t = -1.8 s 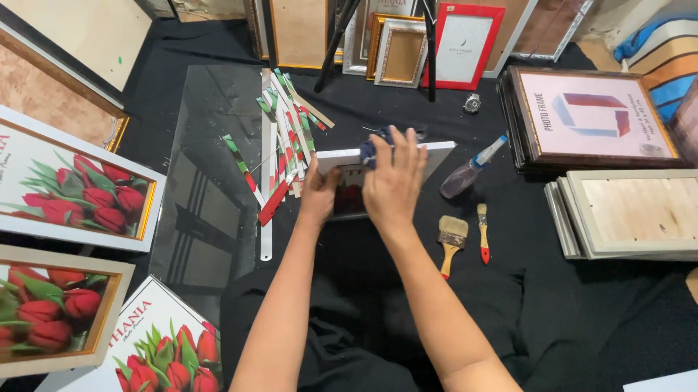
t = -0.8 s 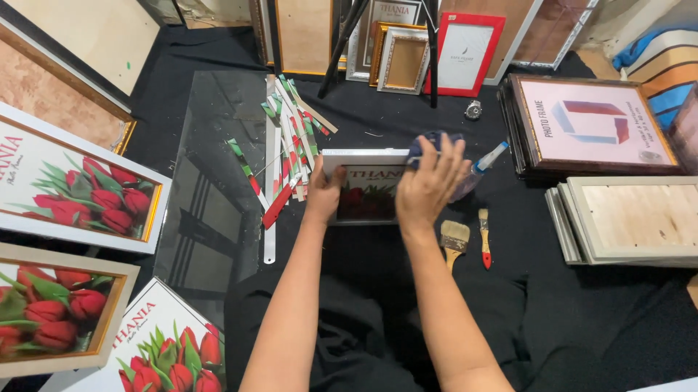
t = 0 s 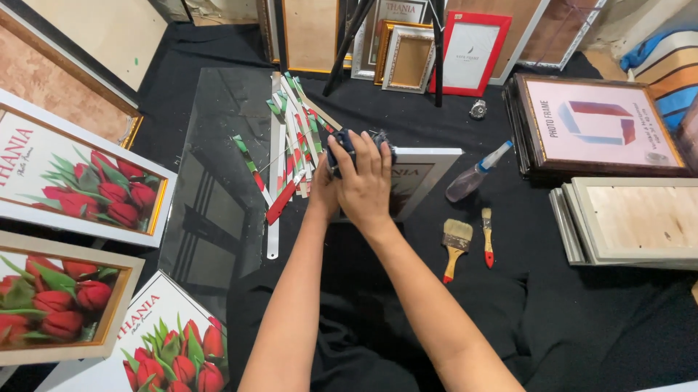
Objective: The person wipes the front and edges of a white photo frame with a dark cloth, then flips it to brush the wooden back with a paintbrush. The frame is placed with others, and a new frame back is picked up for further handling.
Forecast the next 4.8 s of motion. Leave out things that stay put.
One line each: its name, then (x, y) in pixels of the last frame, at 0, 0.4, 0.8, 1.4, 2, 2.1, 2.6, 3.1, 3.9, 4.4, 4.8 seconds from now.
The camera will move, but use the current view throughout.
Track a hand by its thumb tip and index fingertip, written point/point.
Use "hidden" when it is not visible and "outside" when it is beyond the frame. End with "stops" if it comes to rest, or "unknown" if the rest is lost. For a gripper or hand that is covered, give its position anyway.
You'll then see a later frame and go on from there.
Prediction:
white photo frame with tulip print: (388, 188) (384, 189) (381, 190) (382, 188) (386, 191) (385, 195) (366, 205) stops
dark blue cloth: (351, 148) (392, 156) (421, 152) (415, 204) (399, 175) (389, 179) (359, 190) (309, 187) (446, 185) (422, 186) (305, 188)
left hand: (346, 160)/(345, 147) (350, 163)/(343, 148) (350, 163)/(341, 146) (347, 166)/(339, 147) (298, 199)/(289, 198) (296, 206)/(285, 205) (306, 190)/(295, 183) (290, 179)/(285, 189) (292, 180)/(287, 187) (293, 177)/(288, 184) (290, 183)/(286, 188)
right hand: (338, 166)/(330, 140) (367, 165)/(364, 143) (420, 163)/(408, 140) (421, 189)/(422, 178) (401, 186)/(395, 169) (397, 191)/(389, 174) (367, 194)/(359, 187) (319, 196)/(305, 179) (444, 204)/(444, 177) (414, 205)/(411, 178) (306, 201)/(292, 183)

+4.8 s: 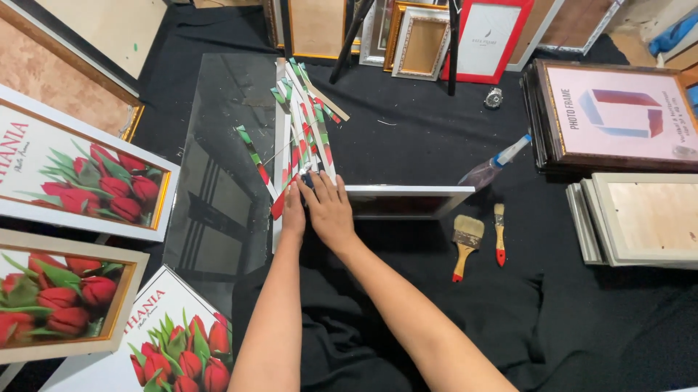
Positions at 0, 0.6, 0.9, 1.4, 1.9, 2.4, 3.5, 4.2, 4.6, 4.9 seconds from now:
white photo frame with tulip print: (376, 204) (377, 203) (376, 205) (379, 207) (381, 203) (379, 205) (393, 194) (396, 194) (383, 193) (384, 195)
dark blue cloth: (311, 185) (373, 185) (312, 191) (320, 190) (403, 185) (453, 208) (389, 162) (438, 161) (474, 171) (463, 173)
left hand: (295, 181)/(292, 184) (296, 176)/(294, 182) (285, 172)/(298, 178) (294, 170)/(303, 177) (295, 173)/(298, 184) (294, 171)/(297, 185) (329, 151)/(352, 148) (343, 149)/(344, 131) (469, 181)/(464, 143) (457, 182)/(430, 166)
right hand: (313, 199)/(298, 181) (369, 207)/(362, 179) (317, 205)/(303, 185) (329, 202)/(314, 183) (397, 202)/(390, 179) (461, 208)/(470, 186) (399, 170)/(389, 156) (436, 179)/(433, 138) (470, 202)/(503, 148) (443, 188)/(447, 168)

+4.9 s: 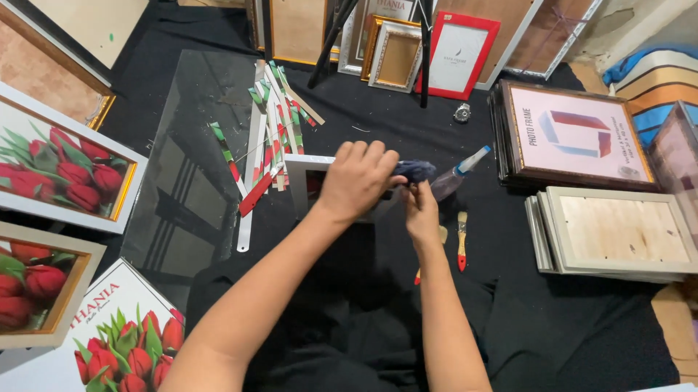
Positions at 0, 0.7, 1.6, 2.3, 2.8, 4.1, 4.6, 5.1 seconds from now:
white photo frame with tulip print: (344, 193) (352, 194) (343, 194) (334, 194) (352, 179) (340, 203) stops
dark blue cloth: (413, 172) (373, 178) (382, 170) (289, 194) (310, 180) (390, 193) (420, 198) (427, 200)
left hand: (408, 180)/(384, 164) (375, 158)/(358, 160) (393, 178)/(375, 164) (282, 184)/(281, 177) (313, 170)/(315, 164) (390, 190)/(381, 189) (419, 198)/(412, 194) (425, 197)/(423, 190)
right hand: (404, 190)/(407, 171) (401, 190)/(398, 183) (398, 190)/(400, 185) (405, 194)/(429, 159) (400, 164)/(398, 155) (416, 213)/(420, 194) (418, 219)/(418, 196) (413, 214)/(416, 195)

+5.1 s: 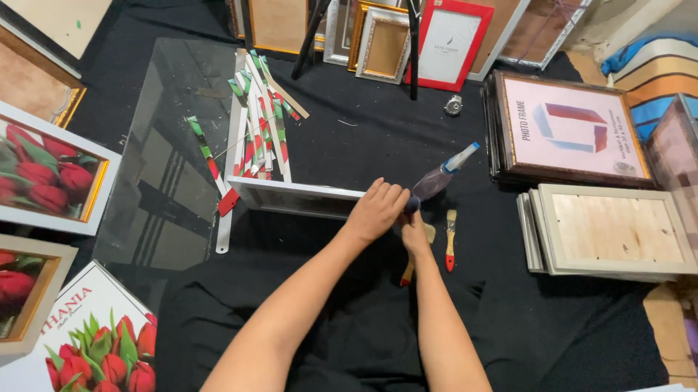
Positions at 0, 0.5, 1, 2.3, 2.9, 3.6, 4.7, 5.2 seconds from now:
white photo frame with tulip print: (322, 201) (313, 206) (316, 206) (315, 200) (315, 202) (332, 181) (316, 182) (317, 184)
dark blue cloth: (409, 204) (297, 189) (298, 182) (336, 200) (235, 200) hidden (384, 164) (398, 161)
left hand: (407, 201)/(406, 193) (292, 185)/(291, 172) (298, 180)/(285, 170) (383, 197)/(378, 194) (208, 176)/(216, 173) (283, 145)/(267, 132) (393, 160)/(376, 159) (404, 167)/(396, 156)
right hand: (399, 215)/(402, 196) (392, 213)/(394, 201) (394, 212)/(397, 196) (395, 211)/(399, 197) (393, 212)/(395, 198) (394, 219)/(397, 203) (385, 171)/(374, 167) (389, 173)/(385, 159)

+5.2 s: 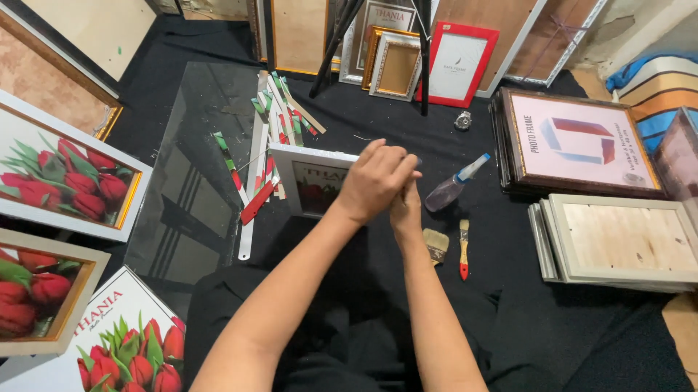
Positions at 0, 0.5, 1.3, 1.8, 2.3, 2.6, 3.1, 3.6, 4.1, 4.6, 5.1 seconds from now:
white photo frame with tulip print: (336, 188) (336, 188) (334, 190) (335, 190) (360, 184) (357, 182) (336, 208) stops
dark blue cloth: (413, 163) (406, 163) (401, 166) (286, 172) (306, 195) (342, 171) hidden hidden hidden (382, 190) (303, 194)
left hand: (420, 169)/(412, 160) (414, 168)/(406, 155) (400, 169)/(397, 159) (262, 156)/(277, 157) (317, 182)/(309, 172) (348, 172)/(344, 162) (360, 200)/(356, 193) (438, 215)/(425, 201) (433, 206)/(416, 202) (391, 192)/(377, 188) (307, 186)/(297, 182)
right hand: (404, 177)/(399, 165) (395, 174)/(400, 158) (396, 179)/(389, 175) (397, 184)/(392, 174) (422, 186)/(426, 170) (434, 193)/(446, 187) (413, 209)/(418, 193) (411, 219)/(418, 202) (410, 216)/(417, 198) stops

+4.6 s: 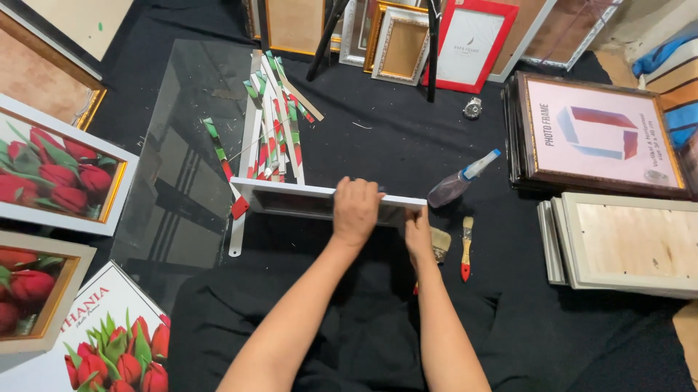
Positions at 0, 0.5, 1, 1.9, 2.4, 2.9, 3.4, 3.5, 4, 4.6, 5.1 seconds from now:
white photo frame with tulip print: (326, 205) (328, 207) (328, 207) (326, 207) (325, 206) (328, 206) (336, 190) (339, 182) (335, 189) (337, 194) (335, 198)
dark blue cloth: (378, 191) (292, 193) hidden hidden hidden (253, 193) (259, 163) (272, 139) (400, 158) (335, 145) (357, 161)
left hand: (387, 193)/(373, 188) (296, 185)/(286, 180) (343, 198)/(335, 188) (350, 197)/(343, 185) (410, 207)/(405, 197) (231, 176)/(236, 171) (281, 164)/(261, 151) (300, 150)/(278, 133) (388, 174)/(386, 154) (345, 151)/(325, 158) (359, 169)/(347, 160)
right hand: (409, 211)/(417, 192) (409, 211)/(417, 193) (409, 215)/(412, 201) (407, 216)/(409, 203) (407, 220)/(409, 201) (409, 218)/(412, 199) (414, 210)/(421, 197) (410, 213)/(419, 200) (389, 209)/(397, 188) (383, 199)/(386, 181) (382, 203)/(383, 186)

